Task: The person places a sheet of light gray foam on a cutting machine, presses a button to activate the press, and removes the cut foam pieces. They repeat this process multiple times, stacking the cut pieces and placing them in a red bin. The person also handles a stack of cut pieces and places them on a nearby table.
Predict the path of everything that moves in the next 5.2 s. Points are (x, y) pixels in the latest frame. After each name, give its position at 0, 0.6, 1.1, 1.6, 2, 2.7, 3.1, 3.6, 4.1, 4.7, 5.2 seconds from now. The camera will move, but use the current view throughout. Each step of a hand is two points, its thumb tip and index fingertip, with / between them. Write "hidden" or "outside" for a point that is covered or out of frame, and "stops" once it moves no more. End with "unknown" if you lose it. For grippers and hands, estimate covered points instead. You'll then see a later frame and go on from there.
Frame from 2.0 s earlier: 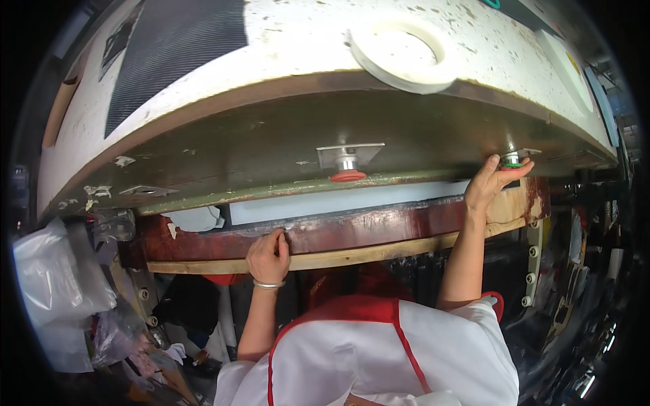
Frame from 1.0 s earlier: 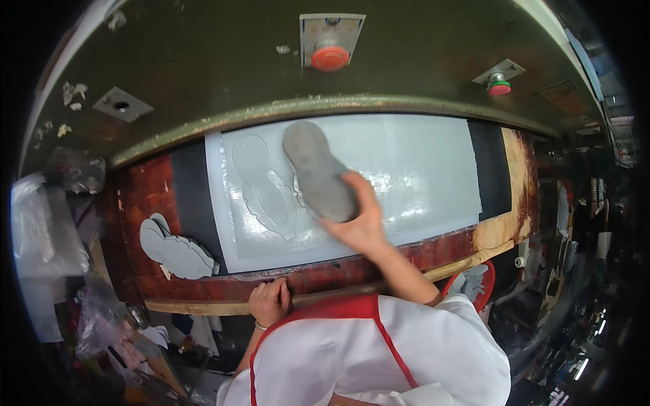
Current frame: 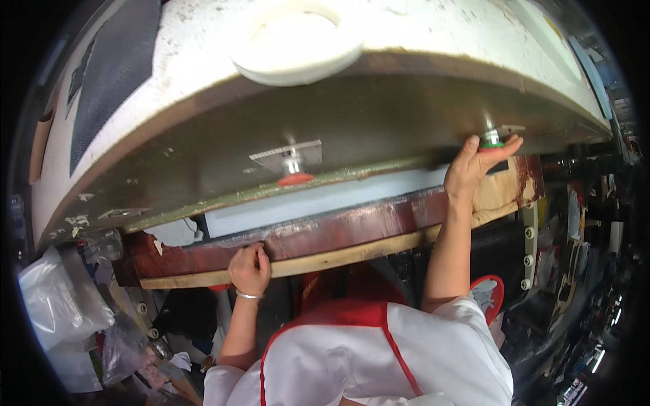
gray sole-shaped cutting die: (362, 234) (362, 234) (358, 266) (395, 207) (395, 207) (395, 207) (410, 237) (445, 196) (445, 196) (445, 196) (447, 225)
red-brown wooden sliding press table: (335, 231) (345, 235) (344, 265) (346, 253) (339, 225) (342, 231) (345, 254) (346, 244) (329, 209) (344, 172) (361, 177)
left hand: (259, 247)/(259, 245) (271, 271)/(271, 273) (297, 331)/(296, 329) (290, 311)/(289, 309) (259, 248)/(259, 248) (275, 283)/(275, 286) (298, 334)/(297, 334) (290, 312)/(289, 313) (256, 242)/(257, 242) (259, 244)/(258, 244) (269, 293)/(266, 289)
right hand: (470, 134)/(515, 141) (397, 249)/(397, 242) (353, 280)/(392, 235) (393, 222)/(440, 184) (475, 131)/(522, 137) (413, 237)/(422, 228) (403, 263)/(436, 226) (440, 206)/(484, 184) (459, 135)/(515, 132) unknown

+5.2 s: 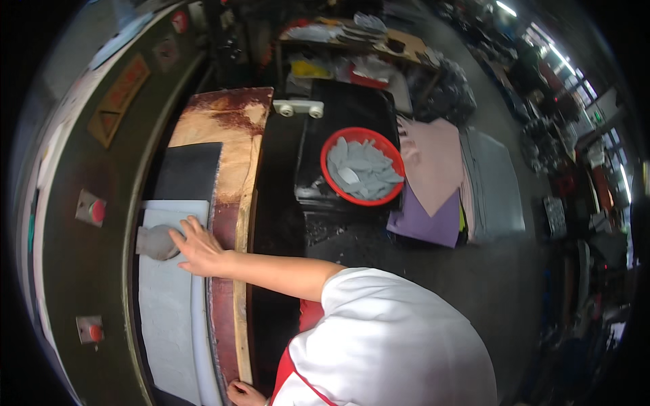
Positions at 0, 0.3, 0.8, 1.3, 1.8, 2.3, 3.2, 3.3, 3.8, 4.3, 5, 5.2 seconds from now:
gray sole-shaped cutting die: (157, 242) (153, 246) (185, 169) (228, 163) stops
light gray foam sheet: (165, 304) (165, 304) (160, 291) (185, 275) (192, 294) (194, 294) (199, 301) (199, 297) (199, 304) (196, 305) (186, 299) (186, 299)
red-brown wooden sliding press table: (208, 259) (202, 270) (198, 267) (226, 285) stops
small bunch of gray foam cutouts: hidden hidden hidden hidden (196, 250) (222, 286) (183, 329) (141, 357) (210, 356) (220, 384) outside outside
left hand: (229, 381)/(227, 381) (171, 356)/(166, 354) (177, 325)/(161, 321) (207, 279)/(190, 264) (192, 253)/(189, 247) (240, 289)/(226, 270) (175, 327)/(173, 326) (131, 370)/(131, 362) (228, 349)/(209, 341) (252, 382)/(232, 374) unknown
right hand: (180, 259)/(171, 229) (173, 267)/(162, 239) (191, 201)/(190, 172) (256, 220)/(267, 207) (248, 228)/(243, 235) (246, 263)/(238, 267) (249, 287)/(244, 294) (252, 291)/(248, 294) (246, 329)/(239, 330) (256, 363)/(248, 362) (274, 356)/(277, 361) (283, 360)/(288, 360)

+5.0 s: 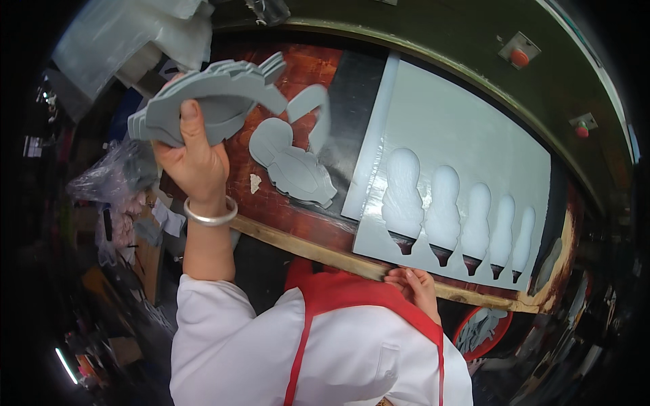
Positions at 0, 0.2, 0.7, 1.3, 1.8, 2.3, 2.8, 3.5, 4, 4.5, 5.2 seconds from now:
stack of gray foam cutouts: (291, 165) (291, 165) (291, 165) (271, 146) (296, 163) (297, 160) (308, 129) (453, 193) (473, 206) (463, 287) (475, 364)
small bunch of gray foam cutouts: (208, 101) (207, 118) (210, 121) (259, 138) hidden hidden hidden hidden hidden hidden hidden
left hand: (186, 105)/(179, 82) (183, 111)/(184, 94) (119, 113)/(148, 74) (276, 162)/(281, 137) (307, 210)/(322, 177) (311, 197)/(319, 165) (318, 146)/(328, 112) (462, 232)/(455, 161) (484, 222)/(483, 174) (510, 276)/(522, 254) (524, 330)/(509, 337)
right hand: (408, 271)/(397, 269) (400, 278)/(393, 278) (304, 192)/(308, 172) (482, 224)/(498, 211) (450, 227)/(459, 212) (444, 229)/(452, 215) (442, 230)/(450, 215) (452, 225)/(495, 189) (487, 227)/(507, 210) (510, 293)/(482, 279) outside/(485, 391)

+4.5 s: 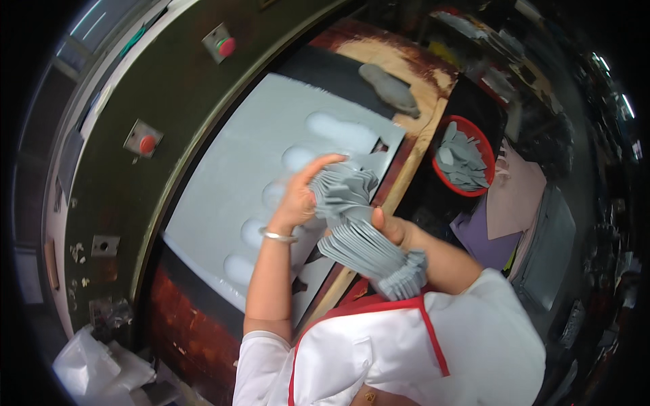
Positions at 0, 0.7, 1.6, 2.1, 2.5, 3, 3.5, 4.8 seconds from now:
stack of gray foam cutouts: (361, 231) (500, 179) (497, 151) (412, 211) (291, 358) outside outside outside
left hand: (335, 203)/(335, 158) (462, 120)/(468, 137) (495, 137)/(482, 120) (352, 227)/(352, 208) (331, 360)/(263, 366) outside outside outside
right hand: (362, 197)/(333, 236) (541, 190)/(524, 179) (522, 172)/(494, 153) (451, 150)/(375, 154) (330, 365)/(282, 311) outside outside outside

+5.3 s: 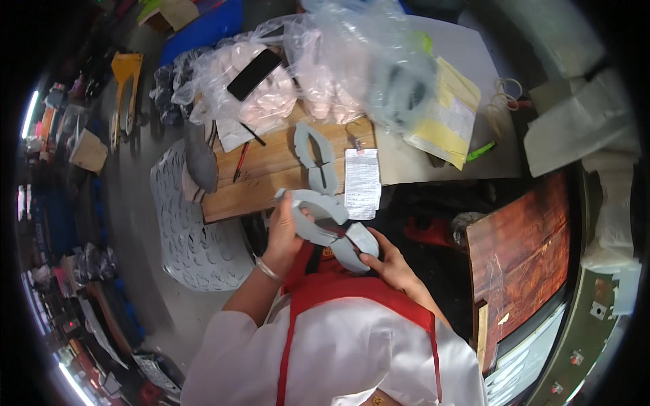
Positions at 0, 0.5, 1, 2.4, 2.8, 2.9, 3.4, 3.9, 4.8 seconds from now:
gray sole-shaped cutting die: outside outside outside outside outside outside outside outside (528, 378)
light gray foam sheet: (523, 365) (523, 365) (523, 365) (523, 365) (523, 365) (523, 365) (511, 377) (501, 377) (513, 374)
stack of gray foam cutouts: (327, 225) (311, 158) (325, 176) stops
small gray foam scrap: hidden hidden hidden (492, 389) (495, 401) outside hidden hidden hidden
left hand: (283, 189)/(300, 194) (296, 121)/(305, 132) (319, 132)/(321, 122) (488, 378)/(498, 381) (492, 391)/(498, 392) outside (473, 404)/(484, 403) outside (507, 351)/(520, 345)
right hand: (359, 256)/(367, 230) (325, 191)/(338, 183) (370, 265)/(373, 261) outside/(450, 404) outside outside outside outside (505, 380)/(519, 375)

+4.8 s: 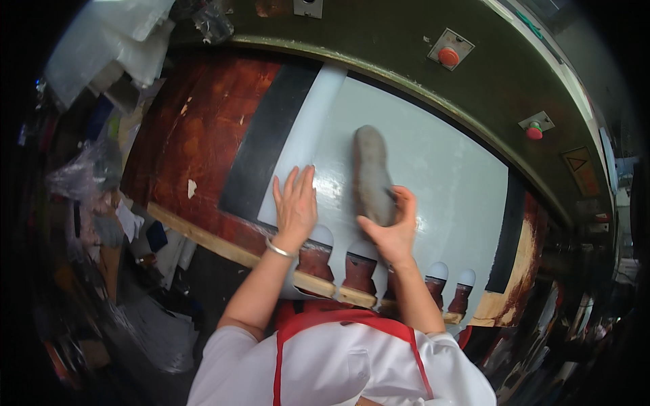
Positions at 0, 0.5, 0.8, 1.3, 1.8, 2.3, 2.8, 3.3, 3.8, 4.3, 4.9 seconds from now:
gray sole-shaped cutting die: (372, 178) (343, 149) (365, 103) (365, 103) (365, 103) (353, 135) (392, 150) (405, 129) (394, 134) (383, 140) (419, 178)
light gray foam sheet: (406, 198) (406, 190) (411, 170) (404, 155) (394, 162) (403, 175) (406, 179) (416, 150) (416, 159) (415, 179) (407, 194)
red-brown wooden sliding press table: (355, 198) (355, 198) (367, 166) (360, 148) (325, 138) (349, 177) (359, 178) (389, 152) (394, 153) (384, 185) (380, 199)
left hand: (314, 192)/(311, 168) (320, 175)/(323, 147) (313, 153)/(309, 139) (333, 131)/(325, 138) (340, 140)/(334, 149) (310, 210)/(301, 216) (306, 206)/(297, 211) (325, 128)/(317, 134) (323, 117)/(317, 126) (301, 182)/(290, 185) (294, 216)/(283, 217)
right hand: (364, 221)/(394, 191) (346, 190)/(380, 157) (520, 156)/(540, 170) (517, 173)/(539, 181) (474, 182)/(472, 184) (350, 178)/(373, 146) (383, 190)/(415, 156) (535, 152)/(550, 163) (443, 189)/(449, 183) (387, 168)/(415, 141) (408, 207)/(443, 181)

